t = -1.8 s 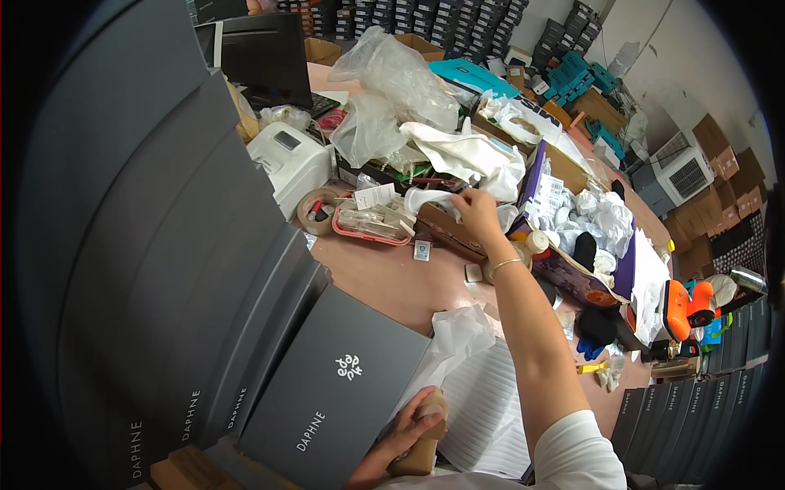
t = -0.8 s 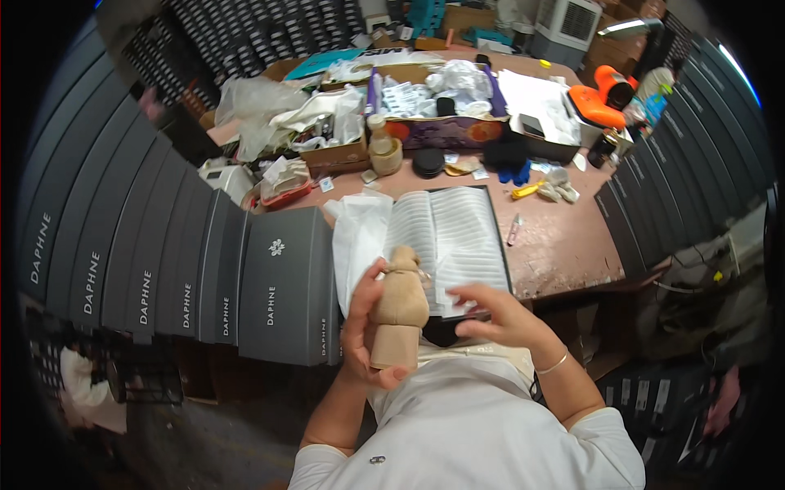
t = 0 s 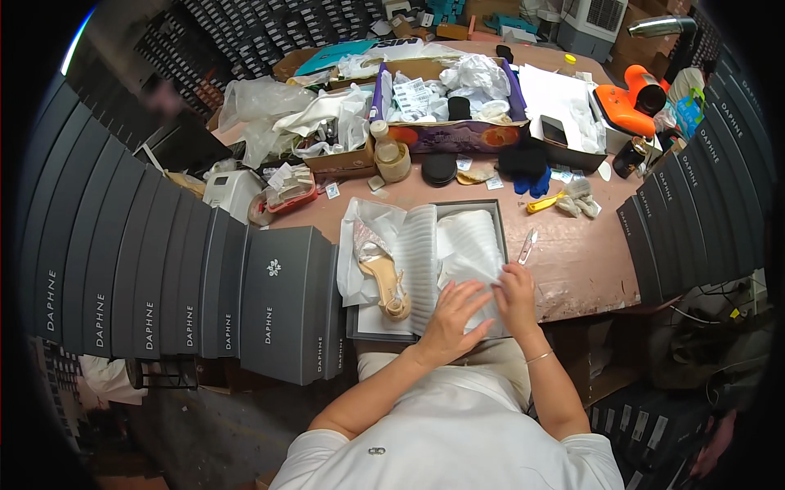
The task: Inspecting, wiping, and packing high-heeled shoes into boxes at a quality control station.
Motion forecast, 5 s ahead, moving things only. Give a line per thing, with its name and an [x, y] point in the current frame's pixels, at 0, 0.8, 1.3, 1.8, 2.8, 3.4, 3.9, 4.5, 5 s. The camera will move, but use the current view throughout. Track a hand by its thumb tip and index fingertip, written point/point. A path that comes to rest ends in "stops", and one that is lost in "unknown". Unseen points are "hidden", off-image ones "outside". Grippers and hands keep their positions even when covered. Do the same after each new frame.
glittery high-heeled shoe: hidden hidden [432, 295] [474, 303] [437, 316] [410, 313] [414, 309] [385, 310] [408, 330]
white fabric dust bag: [466, 245] [457, 226] [383, 225] [406, 230] [461, 263] stops
ribbed white foam sheet: [448, 269] [526, 250] stops
crumpled paper stuffing ball: hidden hidden hidden hidden [441, 282] [461, 290] hidden hidden [468, 279]
white toe-shaper insert: hidden hidden hidden hidden hidden [396, 280] [431, 274] [452, 243] [468, 218]
left hand: [483, 323]/[482, 293] [458, 290]/[447, 269] [409, 263]/[419, 252] [325, 187]/[343, 179] [433, 319]/[451, 304] [419, 317]/[422, 306] [420, 316]/[426, 309] [389, 324]/[395, 310] [408, 332]/[410, 309]
right hand: [496, 290]/[503, 271] [487, 237]/[476, 199] [479, 304]/[475, 274] [495, 315]/[482, 286] [459, 298]/[443, 274] [457, 286]/[461, 279] [447, 277]/[447, 263] [445, 293]/[445, 284] [373, 301]/[383, 290]

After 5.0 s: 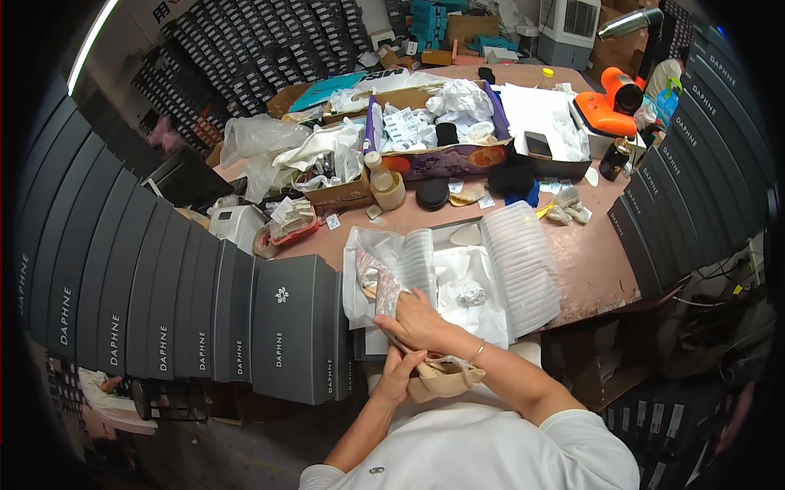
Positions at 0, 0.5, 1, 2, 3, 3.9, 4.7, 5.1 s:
glittery high-heeled shoe: [415, 345] [410, 355] [407, 348] [399, 347] [410, 339] [410, 327] [444, 316] [472, 287]
crumpled paper stuffing ball: [471, 294] [471, 294] [471, 294] [471, 294] [471, 294] [457, 288] [437, 282] [474, 266]
white toe-shaper insert: [465, 235] [465, 235] [465, 235] [467, 235] [401, 310] [400, 301] hidden hidden
left hand: [415, 346]/[416, 326] [372, 292]/[380, 276] [369, 292]/[385, 277] [363, 319]/[399, 307] [399, 328]/[418, 328] [386, 314]/[419, 316] [427, 305]/[453, 309] [453, 293]/[468, 284]
right hand: [380, 319]/[389, 309] [368, 334]/[372, 299] [371, 340]/[386, 302] [477, 243]/[485, 232] [455, 267]/[455, 247] [463, 302]/[459, 283] [441, 295]/[441, 241] [472, 307]/[457, 293]

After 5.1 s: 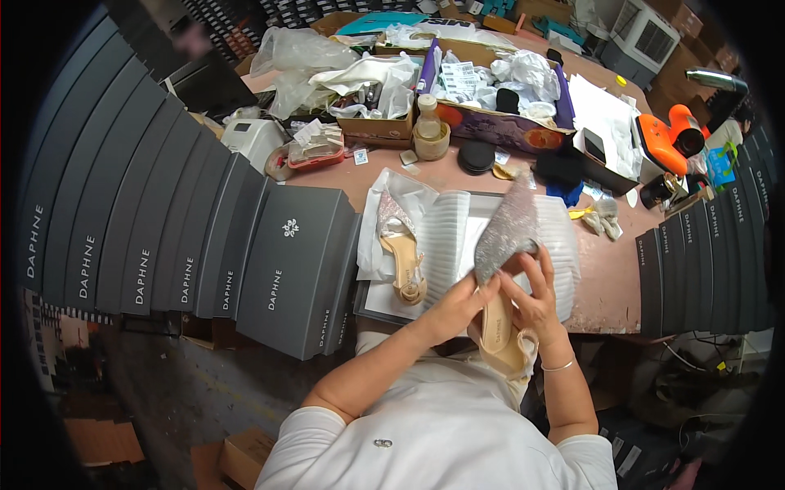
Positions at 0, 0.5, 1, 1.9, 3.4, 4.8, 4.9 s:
glittery high-heeled shoe: [401, 245] [401, 245] [401, 245] [408, 248] [430, 271] stops
glittery high-heeled shoe: [505, 272] [510, 276] [486, 288] [529, 282] [439, 335] [481, 329] [482, 329]
crumpled paper stuffing ball: [518, 252] [521, 240] [496, 255] [530, 236] hidden hidden hidden
left hand: [486, 273]/[501, 266] [422, 284]/[420, 267] [463, 324]/[477, 307] [401, 264]/[415, 247] [422, 345]/[437, 333] [435, 274]/[444, 255] [436, 268]/[445, 247]
right hand: [496, 291]/[490, 274] [507, 290]/[506, 269] [494, 295]/[500, 273] [513, 290]/[521, 261] [524, 327]/[494, 291] [510, 351]/[471, 311] [510, 355]/[470, 312]

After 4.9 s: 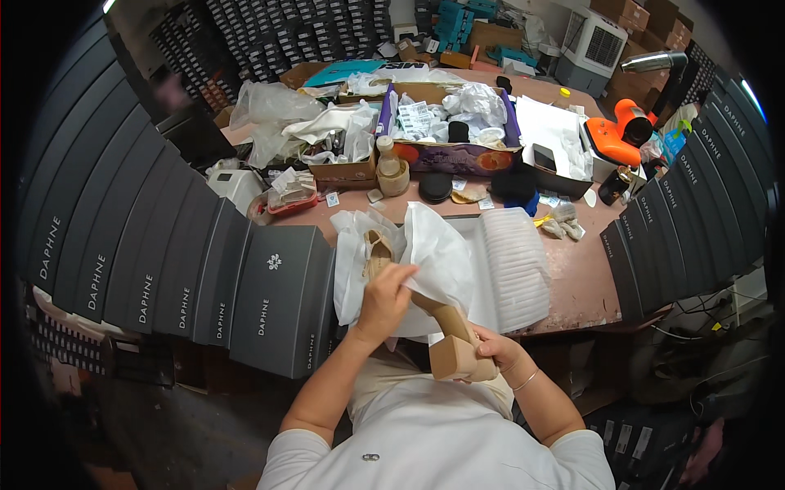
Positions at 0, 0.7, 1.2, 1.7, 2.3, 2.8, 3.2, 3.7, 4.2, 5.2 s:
glittery high-heeled shoe: [378, 257] [378, 257] [378, 257] [378, 257] [376, 290] [448, 293] [571, 355] [524, 390] [527, 340] [489, 290]
glittery high-heeled shoe: [453, 333] [448, 277] [415, 274] hidden hidden hidden hidden hidden hidden hidden
white fabric dust bag: [352, 260] [352, 260] [352, 260] [352, 260] [352, 260] [367, 254] [381, 235] [438, 256] [442, 233] [436, 245]
white fabric dust bag: [439, 257] [445, 264] [408, 268] [461, 258] [447, 279] stops
left hand: [402, 283]/[407, 264] [450, 338]/[467, 325] [380, 315]/[400, 305] [459, 335]/[444, 305] [377, 291]/[378, 282] [379, 232]/[377, 212] [387, 207]/[375, 217] [415, 271]/[404, 268] [377, 261]/[379, 255] [446, 276]/[443, 267]
right hand: [481, 350]/[441, 322] [455, 292]/[444, 274] [402, 317]/[397, 294] [473, 297]/[473, 272] [447, 311]/[458, 261] [509, 343]/[485, 307] [532, 366]/[511, 337] [514, 362]/[493, 336] [524, 319]/[492, 296] [526, 295]/[491, 280]

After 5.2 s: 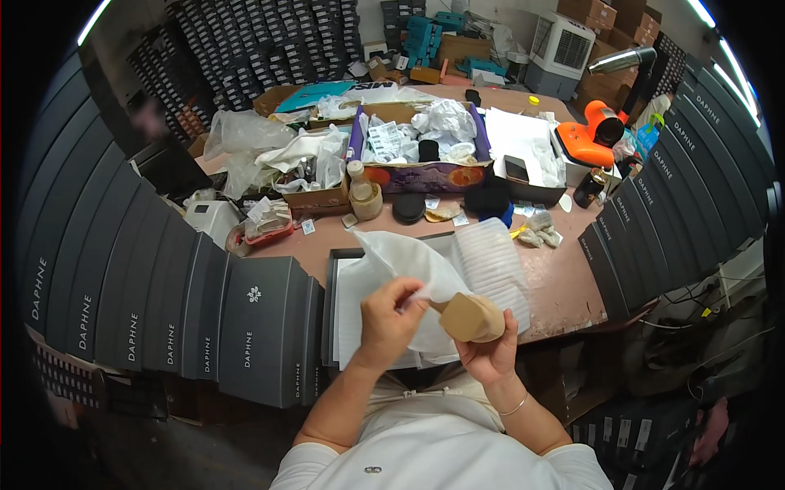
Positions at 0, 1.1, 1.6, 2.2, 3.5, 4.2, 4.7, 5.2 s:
glittery high-heeled shoe: [464, 316] [478, 307] hidden hidden hidden hidden hidden hidden
white fabric dust bag: [411, 272] [472, 273] [554, 276] [539, 287] [446, 314] [448, 294] hidden hidden
white fabric dust bag: [429, 301] [429, 301] [429, 301] [422, 283] hidden hidden hidden hidden
ribbed white foam sheet: [493, 267] [493, 267] [493, 267] [425, 311] [506, 277] [488, 274] [430, 294] hidden
gray shoebox base: [442, 251] [442, 251] [442, 251] [442, 251] [442, 251] [442, 251] [442, 251] [442, 305]
gray DAPHNE shoebox lid: [347, 306] [347, 306] [347, 306] [347, 306] [347, 306] [347, 306] [368, 278] [453, 293]
left hand: [425, 299]/[421, 291] [435, 315]/[430, 289] [488, 394]/[499, 381] [421, 351]/[425, 338] [401, 358]/[402, 319] [450, 288]/[436, 271] [374, 324]/[369, 316] [428, 327]/[406, 302]
right hand: [507, 310]/[471, 299] [493, 341]/[492, 318] [519, 320]/[526, 306] [423, 328]/[424, 309] [475, 373]/[457, 361] [501, 343]/[497, 340] [425, 321]/[422, 283] [481, 301]/[481, 298]

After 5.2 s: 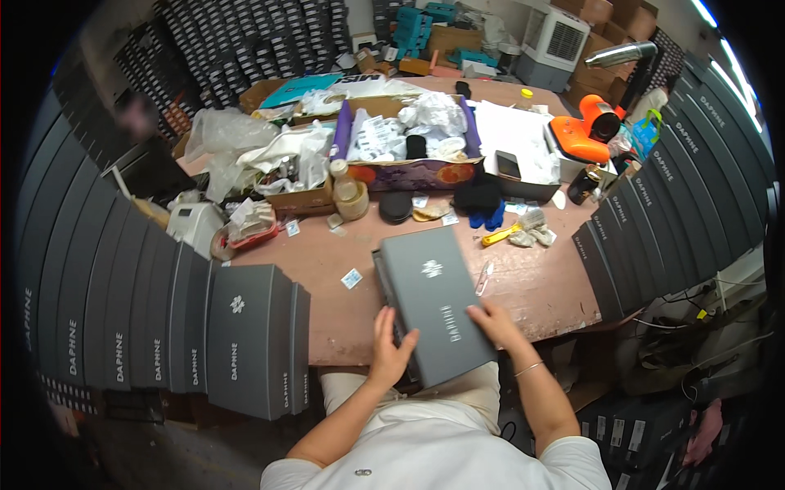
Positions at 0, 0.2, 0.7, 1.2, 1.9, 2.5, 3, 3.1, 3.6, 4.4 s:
gray shoebox base: [429, 312] [413, 310] [482, 263] hidden hidden hidden hidden hidden hidden hidden
gray DAPHNE shoebox lid: [439, 304] [427, 299] [566, 294] hidden hidden hidden hidden hidden hidden hidden
gray DAPHNE shoebox lid: [240, 337] [240, 337] [240, 337] [240, 337] [243, 330] [293, 333] [435, 297] [433, 295] [399, 289] [336, 332]
gray shoebox base: [300, 349] [300, 349] hidden hidden [303, 346] [303, 339] [436, 307] [436, 305] [442, 303] [442, 303]
ribbed white foam sheet: hidden hidden hidden hidden hidden hidden hidden hidden [449, 291] [361, 300]
left hand: [416, 335]/[392, 309] [388, 329]/[378, 316] [436, 290]/[458, 280] unknown
right hand: [470, 306]/[470, 301] [442, 308]/[448, 305] [521, 311]/[543, 264] unknown

